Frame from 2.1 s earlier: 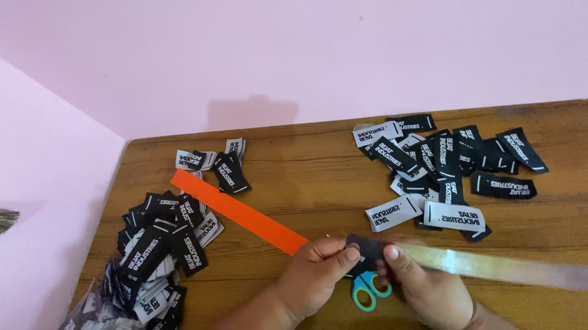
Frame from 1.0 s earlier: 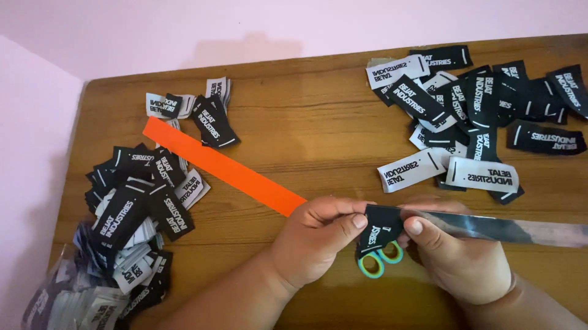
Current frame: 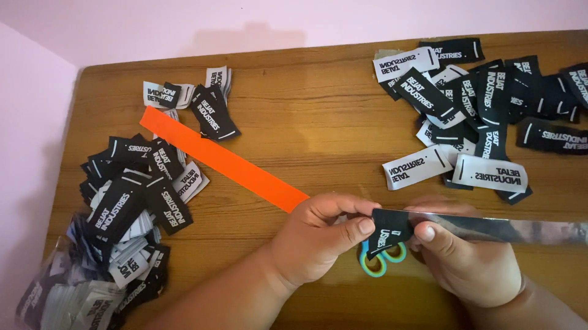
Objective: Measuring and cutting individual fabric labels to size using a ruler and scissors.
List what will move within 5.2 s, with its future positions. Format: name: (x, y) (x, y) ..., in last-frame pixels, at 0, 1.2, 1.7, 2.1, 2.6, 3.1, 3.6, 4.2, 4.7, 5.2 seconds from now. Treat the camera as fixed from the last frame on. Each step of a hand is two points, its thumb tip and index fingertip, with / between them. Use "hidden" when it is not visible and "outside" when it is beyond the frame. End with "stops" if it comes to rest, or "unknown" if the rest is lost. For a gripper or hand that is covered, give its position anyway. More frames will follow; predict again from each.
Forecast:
black fabric label with white back: (389, 230) (388, 230) (388, 229) (392, 242) (393, 223) (391, 218) (392, 210) stops
left hand: (369, 226)/(376, 211) (369, 227)/(372, 215) (367, 228)/(371, 214) (385, 244)/(394, 224) (363, 224)/(352, 219) (360, 216)/(346, 210) (359, 210)/(352, 197) (353, 207)/(347, 198) stops
right hand: (421, 223)/(409, 239) (427, 223)/(409, 229) (426, 225)/(405, 217) (409, 238)/(400, 225) (424, 228)/(401, 218) (435, 212)/(428, 225) (431, 216)/(433, 201) (432, 215)/(428, 206) (434, 212)/(426, 217) (435, 212)/(426, 210)

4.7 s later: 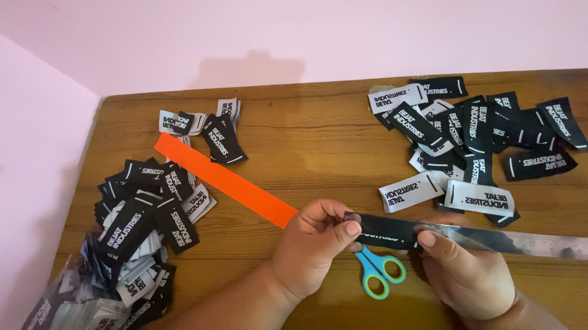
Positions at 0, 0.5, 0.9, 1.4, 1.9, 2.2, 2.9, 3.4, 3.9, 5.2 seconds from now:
steel ruler: (482, 240) (485, 240) (485, 238) (483, 239) (484, 239) (482, 239) (482, 240) (492, 254) stops
black fabric label with white back: (386, 232) (387, 232) (387, 231) (386, 231) (386, 231) (387, 231) (379, 260) (385, 251) (384, 261) (387, 262)
left hand: (354, 228)/(347, 219) (355, 228)/(346, 221) (354, 229)/(346, 221) (354, 228)/(345, 218) (355, 227)/(346, 219) (354, 227)/(345, 219) (376, 251)/(387, 232) (371, 251)/(372, 243) (374, 253)/(365, 249) (373, 252)/(373, 246)
right hand: (427, 232)/(421, 237) (428, 232)/(420, 231) (425, 230)/(419, 234) (422, 233)/(407, 248) (421, 231)/(406, 248) (422, 231)/(410, 243) (419, 241)/(409, 216) (412, 247)/(406, 236) (402, 258)/(386, 247) (407, 254)/(390, 253)

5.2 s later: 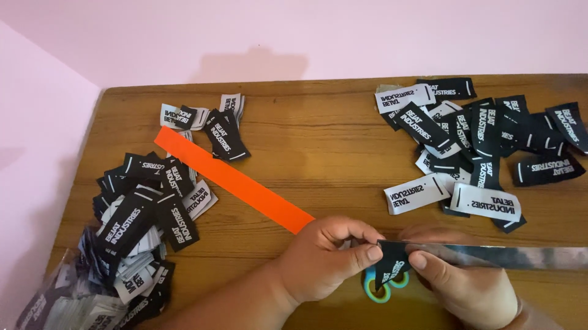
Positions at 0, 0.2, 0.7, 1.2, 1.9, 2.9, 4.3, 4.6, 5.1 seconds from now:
steel ruler: (503, 258) (504, 257) (504, 256) (497, 253) (500, 257) (496, 245) (494, 243) (495, 244) (502, 245)
black fabric label with white back: (391, 262) (391, 261) (390, 260) (388, 248) (384, 252) (390, 239) (391, 237) stops
left hand: (378, 252)/(378, 246) (377, 253)/(378, 246) (376, 252)/(377, 248) (372, 252)/(362, 246) (378, 251)/(369, 249) (362, 234)/(358, 224) (358, 230)/(355, 227) (359, 229)/(354, 227) (361, 228)/(358, 231)
right hand: (411, 255)/(394, 253) (413, 255)/(398, 248) (411, 255)/(402, 247) (407, 268)/(392, 234) (400, 262)/(407, 245) (425, 235)/(424, 246) (432, 234)/(424, 232) (431, 238)/(429, 230) (435, 239)/(434, 229)

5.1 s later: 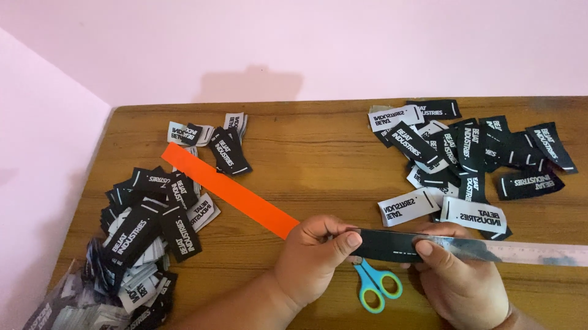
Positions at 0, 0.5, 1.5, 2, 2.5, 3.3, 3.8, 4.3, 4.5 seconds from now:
steel ruler: (485, 250) (488, 249) (480, 250) (488, 254) (484, 255) (484, 262) stops
black fabric label with white back: (388, 246) (386, 246) (378, 269) (343, 239) (353, 244) (357, 255) stops
left hand: (355, 236)/(353, 239) (355, 238)/(348, 239) (371, 261)/(379, 246) (345, 218)/(344, 220) (340, 217)/(346, 224) (345, 229)/(352, 232) stops
right hand: (424, 246)/(424, 237) (423, 244)/(420, 241) (417, 247)/(400, 226) (427, 239)/(416, 225) (418, 236)/(409, 221) (420, 246)/(416, 230) (422, 250)/(418, 235) stops

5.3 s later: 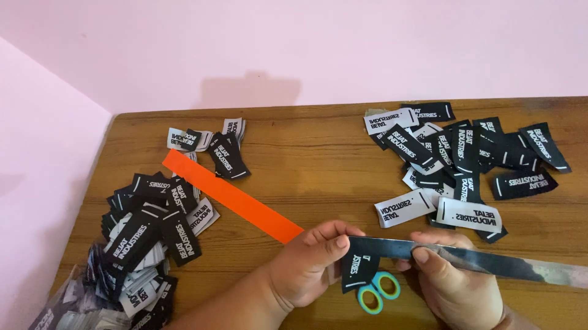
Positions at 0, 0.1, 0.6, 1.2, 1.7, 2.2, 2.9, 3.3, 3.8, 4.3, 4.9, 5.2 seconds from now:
steel ruler: (482, 262) (482, 261) (489, 249) (446, 229) stops
blue-handled scissors: (373, 283) (373, 283) (373, 283) (369, 258) (375, 240) (376, 225) (362, 220) (355, 226) (352, 226) (347, 227) (349, 231) (363, 225)
black fabric label with white back: (361, 262) (359, 262) (347, 259) (345, 246) (357, 262) (351, 258) (343, 240) (339, 230) (339, 227) (337, 229) (339, 227) (342, 230)
left hand: (348, 239)/(356, 237) (348, 238)/(366, 232) (355, 242)/(355, 232) (352, 235)/(345, 233) (365, 256)/(359, 255) (359, 249)/(354, 255) (351, 234)/(342, 211) (352, 241)/(341, 208) (342, 228)/(337, 207) (343, 230)/(340, 211) (340, 227)/(336, 208) (343, 230)/(341, 211)
right hand: (421, 253)/(417, 238) (421, 252)/(413, 238) (446, 223)/(431, 212) (372, 284)/(370, 271) (402, 270)/(401, 254) (406, 259)/(413, 263) (400, 250)/(405, 224) (396, 262)/(396, 232) (393, 258)/(393, 236) (389, 259)/(385, 238) (388, 270)/(394, 239) (402, 263)/(397, 238)

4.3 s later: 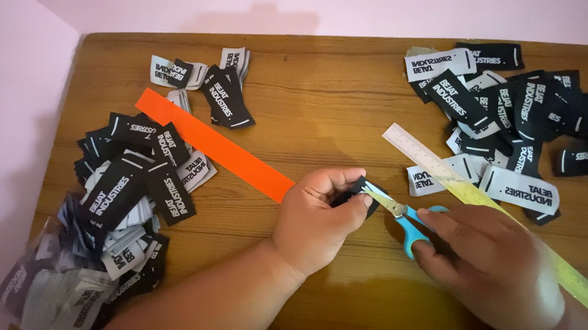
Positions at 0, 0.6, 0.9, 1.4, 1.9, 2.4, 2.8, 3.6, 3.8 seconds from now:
blue-handled scissors: (402, 213) (401, 217) (414, 206) (437, 244) (427, 257) (404, 263) (380, 271) (372, 267) (377, 265)
black fabric label with white back: (358, 197) (361, 195) (365, 198) (362, 214) (372, 228) (307, 213) (341, 231) (337, 246) (331, 238)
left hand: (367, 199)/(363, 176) (362, 195)/(360, 172) (367, 199)/(365, 176) (373, 210)/(361, 220) (386, 230)/(371, 244) (292, 159)/(363, 198) (333, 174)/(389, 235) (322, 182)/(412, 206) (314, 172)/(389, 205)
right hand: (419, 237)/(419, 213) (414, 249)/(429, 215) (430, 241)/(428, 211) (460, 289)/(427, 251) (450, 291)/(419, 259) (406, 292)/(415, 244) (392, 298)/(400, 257) (382, 290)/(391, 260) (389, 283)/(391, 248)

